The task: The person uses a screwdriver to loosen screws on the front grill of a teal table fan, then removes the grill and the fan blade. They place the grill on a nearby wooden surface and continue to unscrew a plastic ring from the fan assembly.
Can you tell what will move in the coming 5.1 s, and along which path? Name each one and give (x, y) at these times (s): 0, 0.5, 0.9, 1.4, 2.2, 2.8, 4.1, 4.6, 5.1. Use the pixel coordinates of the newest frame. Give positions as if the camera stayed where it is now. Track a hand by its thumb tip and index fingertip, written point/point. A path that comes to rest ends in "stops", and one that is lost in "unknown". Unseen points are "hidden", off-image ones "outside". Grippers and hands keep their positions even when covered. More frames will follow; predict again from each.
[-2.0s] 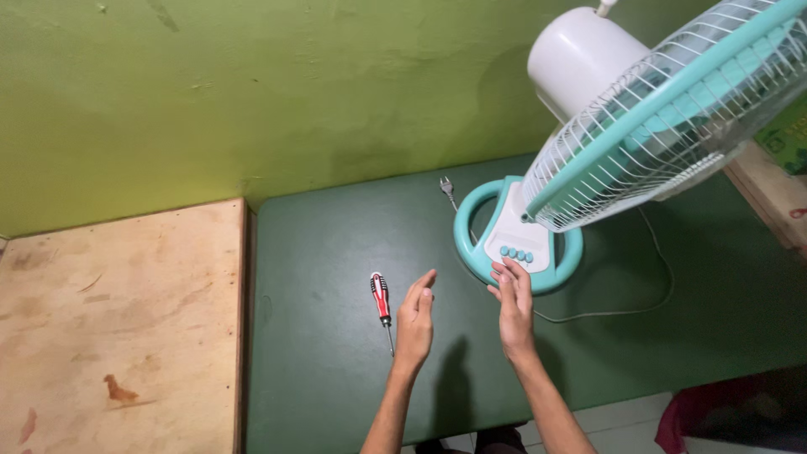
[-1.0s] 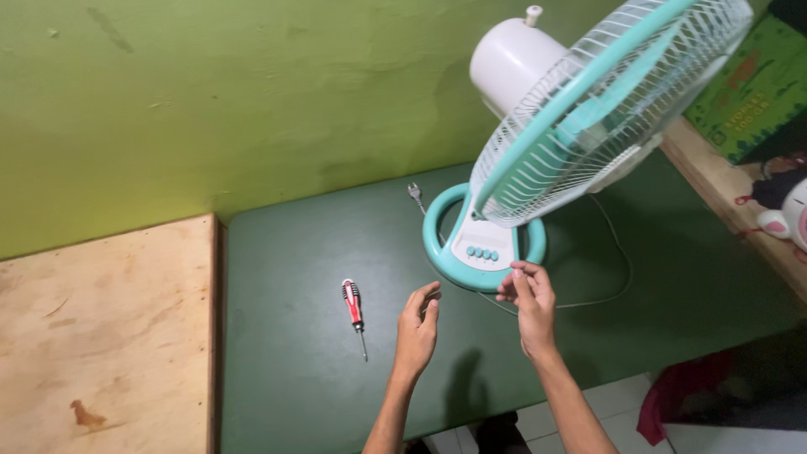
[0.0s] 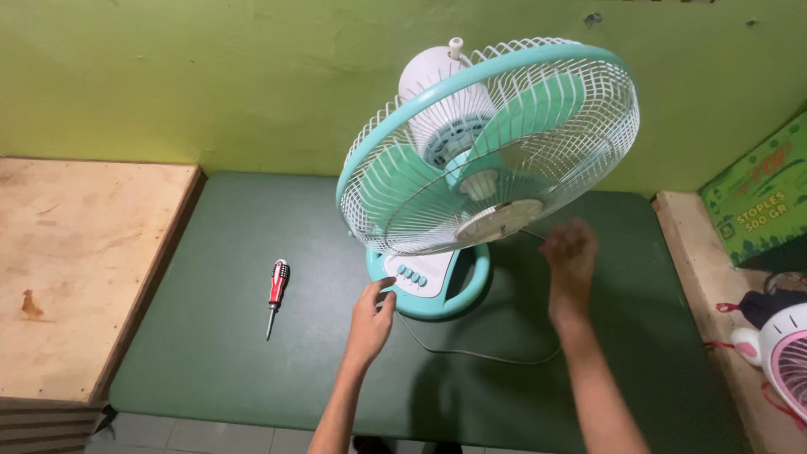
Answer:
teal and white table fan: (469, 177) (462, 170) (460, 174) (476, 167) (608, 160) (623, 195) (530, 228) (522, 229) (534, 225)
left hand: (392, 293)/(393, 278) (382, 281)/(380, 274) (378, 274)/(367, 273) (382, 270)/(366, 275) (439, 215)/(425, 204) (467, 229)/(454, 212) (406, 235)/(397, 217) (401, 212)/(384, 194) (403, 203)/(373, 190)
right hand: (554, 240)/(574, 220) (577, 183)/(591, 136) (577, 191)/(592, 147) (604, 193)/(618, 154) (731, 251)/(716, 239) (758, 292)/(731, 276) (638, 319)/(616, 296) (603, 328)/(603, 322) (566, 320)/(561, 330)

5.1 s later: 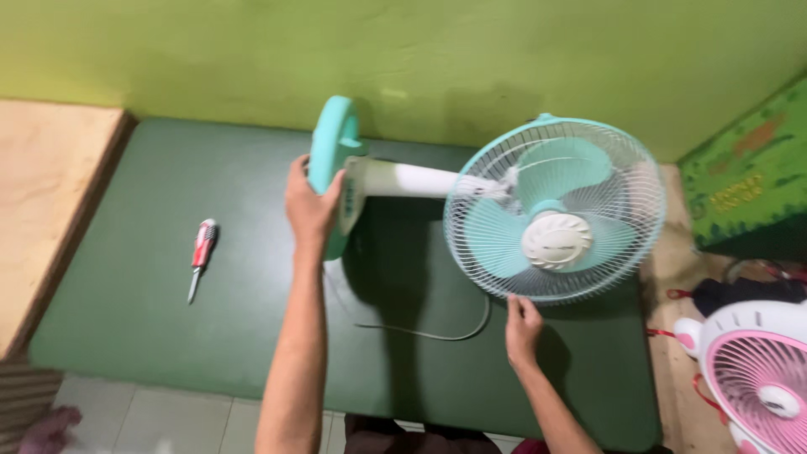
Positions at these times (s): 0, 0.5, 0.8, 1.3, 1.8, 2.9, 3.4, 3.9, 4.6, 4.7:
teal and white table fan: (489, 199) (489, 209) (489, 209) (489, 209) (489, 209) (489, 209) (486, 205) (486, 208) (473, 227) (475, 226)
screwdriver with stars-and-stripes handle: (200, 255) (200, 255) (200, 255) (217, 266) (214, 256) (608, 190) (655, 135) (659, 156) (640, 171) (641, 171)
left hand: (341, 171)/(309, 155) (280, 262)/(277, 246) (216, 299)/(214, 286) (227, 284)/(209, 275) (211, 269)/(209, 264) (511, 155)/(490, 125) (545, 166)/(509, 143) (551, 169)/(509, 154) (540, 184)/(507, 166) (540, 169)/(508, 153)
right hand: (513, 297)/(508, 306) (287, 302)/(291, 295) (281, 311)/(290, 269) (292, 306)/(315, 275) (282, 276)/(290, 265) (661, 180)/(632, 181) (713, 106)/(677, 118) (705, 120)/(686, 130) (688, 142)/(677, 149) (687, 143)/(671, 153)

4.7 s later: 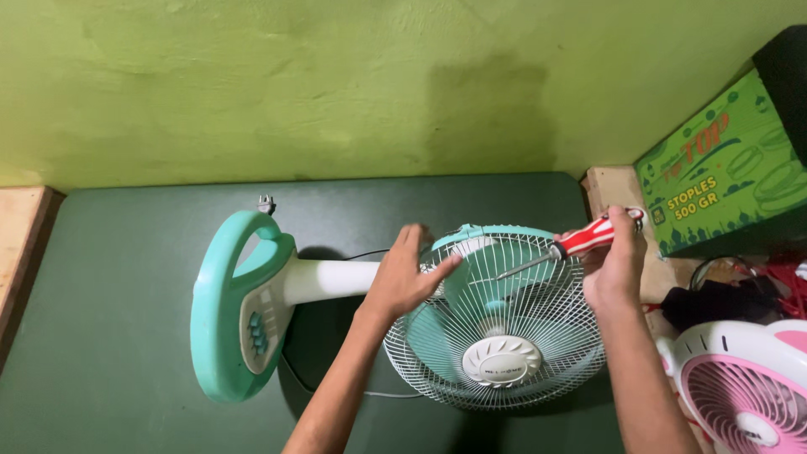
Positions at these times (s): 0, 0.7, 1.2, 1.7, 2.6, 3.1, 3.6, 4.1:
screwdriver with stars-and-stripes handle: (575, 242) (557, 193) (550, 209) (546, 213) (536, 208) (540, 211) (537, 205) (539, 212)
left hand: (460, 259)/(430, 234) (471, 241)/(463, 231) (458, 243)/(458, 232) (455, 245)/(455, 234) (453, 243)/(451, 237) (452, 242)/(450, 236) (452, 244)/(450, 239) (452, 242)/(456, 228)
right hand: (618, 213)/(604, 219) (603, 170)/(585, 178) (591, 184)/(583, 185) (580, 190)/(577, 190) (569, 190)/(588, 172) (584, 192)/(608, 183) (597, 172)/(594, 165) (595, 190)/(604, 187)

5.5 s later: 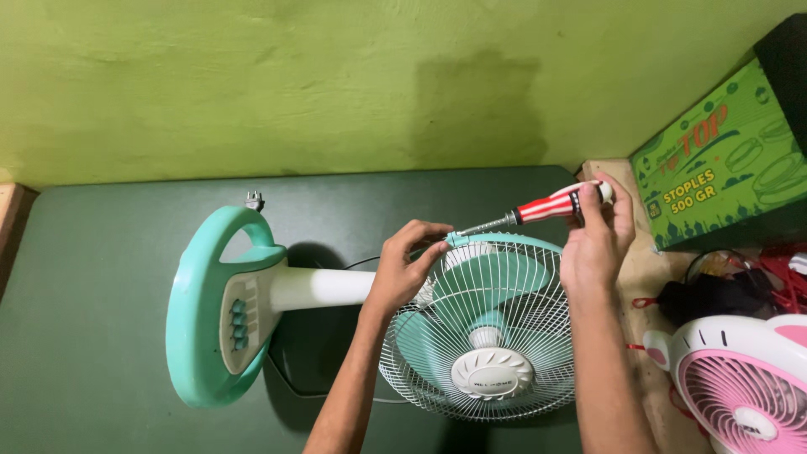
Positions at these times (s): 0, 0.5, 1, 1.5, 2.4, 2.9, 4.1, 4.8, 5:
left hand: (447, 243)/(450, 229) (444, 249)/(447, 233) (446, 249)/(450, 231) (446, 250)/(451, 231) (445, 252)/(449, 233) (445, 252)/(450, 232) (372, 193)/(378, 232) (401, 248)/(387, 197) (452, 250)/(450, 231)
right hand: (590, 189)/(600, 174) (596, 193)/(612, 179) (597, 196)/(603, 181) (598, 192)/(610, 186) (595, 193)/(604, 175) (594, 199)/(598, 177) (593, 198)/(606, 190) (595, 198)/(609, 188) (597, 193)/(603, 185)

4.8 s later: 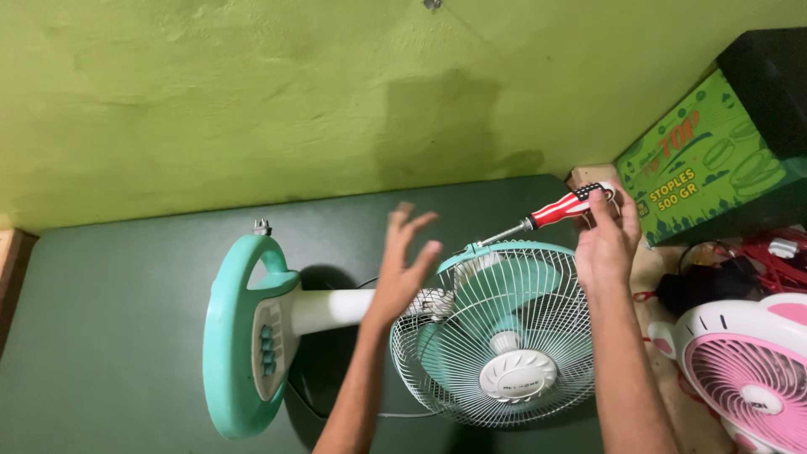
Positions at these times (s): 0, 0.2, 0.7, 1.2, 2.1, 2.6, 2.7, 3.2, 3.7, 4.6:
left hand: (419, 259)/(402, 211) (471, 255)/(466, 238) (447, 240)/(460, 244) (454, 242)/(460, 238) (436, 250)/(450, 241) (442, 236)/(433, 247) (435, 236)/(437, 247) (424, 250)/(431, 250) (441, 240)/(437, 252) (421, 251)/(431, 254)

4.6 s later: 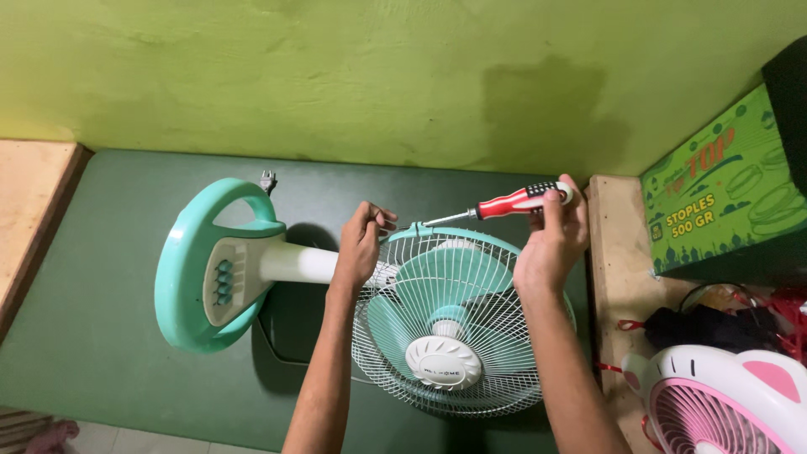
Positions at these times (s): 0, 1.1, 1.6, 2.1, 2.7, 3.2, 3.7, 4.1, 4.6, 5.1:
left hand: (372, 220)/(380, 225) (377, 210)/(383, 222) (367, 218)/(372, 221) (378, 213)/(374, 225) (381, 205)/(374, 204) (380, 209)/(386, 221) (373, 212)/(378, 214) (382, 213)/(383, 215) (385, 217)/(378, 218) (390, 219)/(398, 213)
right hand: (554, 193)/(565, 175) (544, 186)/(555, 171) (547, 192)/(558, 176) (551, 188)/(555, 173) (539, 182)/(552, 163) (531, 184)/(547, 182) (539, 189)/(549, 176) (549, 188)/(552, 178) (541, 186)/(546, 176) (539, 188)/(551, 170)

